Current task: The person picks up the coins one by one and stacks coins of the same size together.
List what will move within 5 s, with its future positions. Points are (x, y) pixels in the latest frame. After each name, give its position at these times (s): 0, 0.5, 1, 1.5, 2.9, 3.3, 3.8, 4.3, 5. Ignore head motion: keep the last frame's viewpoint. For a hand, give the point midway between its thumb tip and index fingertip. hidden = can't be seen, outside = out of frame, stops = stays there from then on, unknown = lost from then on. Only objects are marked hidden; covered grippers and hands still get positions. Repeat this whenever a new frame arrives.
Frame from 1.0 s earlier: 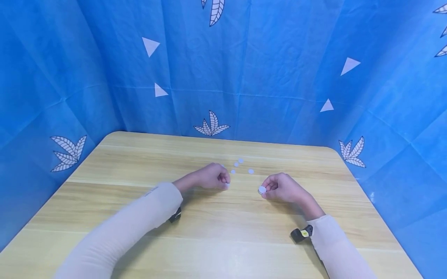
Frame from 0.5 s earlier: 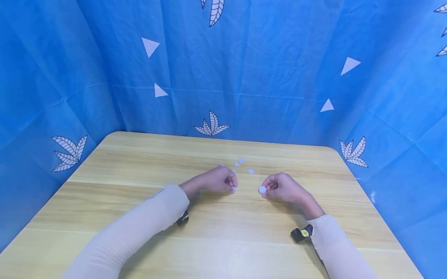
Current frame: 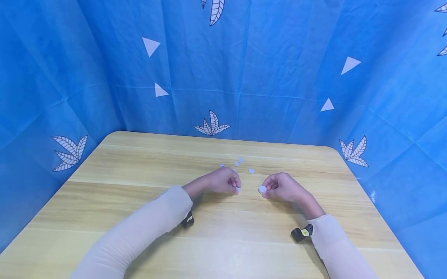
right hand: (261, 194) (261, 193) (261, 194) (261, 194) (264, 190) (262, 181) (254, 173) (249, 172) (249, 172)

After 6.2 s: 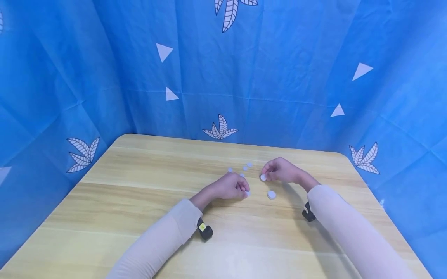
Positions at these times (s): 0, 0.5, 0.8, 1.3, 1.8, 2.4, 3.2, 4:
medium silver coin: (263, 177) (265, 181) (266, 184) (262, 187) (256, 191) (250, 193) stops
right hand: (262, 177) (264, 180) (265, 183) (259, 187) (253, 190) (249, 192) stops

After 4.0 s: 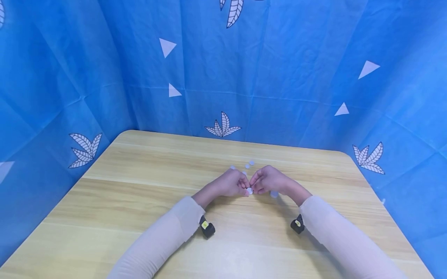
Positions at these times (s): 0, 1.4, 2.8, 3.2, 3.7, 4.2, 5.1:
right hand: (250, 187) (253, 177) (252, 163) (250, 164) (249, 164) (249, 165) (253, 164)

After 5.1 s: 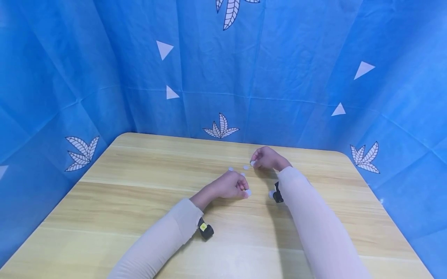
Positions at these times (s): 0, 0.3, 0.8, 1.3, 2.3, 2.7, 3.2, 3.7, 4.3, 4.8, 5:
medium silver coin: (253, 163) (255, 163) (258, 164) (261, 167) (262, 177) (263, 181) (262, 185) (259, 188) (254, 190) (251, 192) (250, 192)
right hand: (251, 165) (254, 164) (257, 163) (259, 165) (260, 176) (260, 181) (259, 185) (255, 188) (253, 189) stops

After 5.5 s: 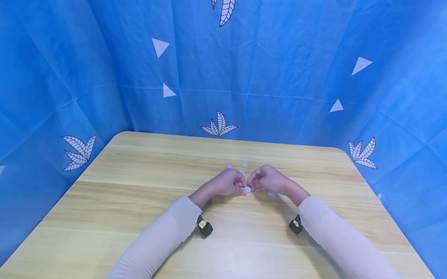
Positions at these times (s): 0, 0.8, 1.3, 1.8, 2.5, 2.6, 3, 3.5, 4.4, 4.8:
right hand: (248, 186) (252, 181) (261, 184) (264, 190) (267, 194) (266, 194) (267, 193) (266, 193) (265, 192) (262, 188)

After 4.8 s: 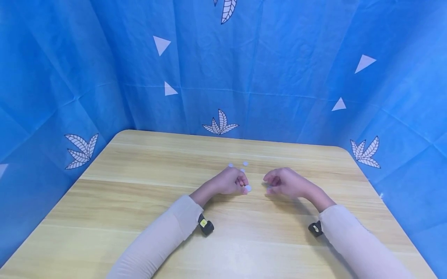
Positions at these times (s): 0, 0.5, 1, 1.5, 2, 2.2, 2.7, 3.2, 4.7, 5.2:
small silver coin: (230, 165) (230, 165) (230, 165) (230, 165) (230, 165) (230, 165) (230, 165) (230, 165) (231, 168) (227, 173)
left hand: (244, 191) (244, 191) (244, 191) (244, 191) (245, 190) (244, 190) (236, 180) (227, 170) (229, 169) (225, 175)
right hand: (263, 187) (256, 186) (249, 189) stops

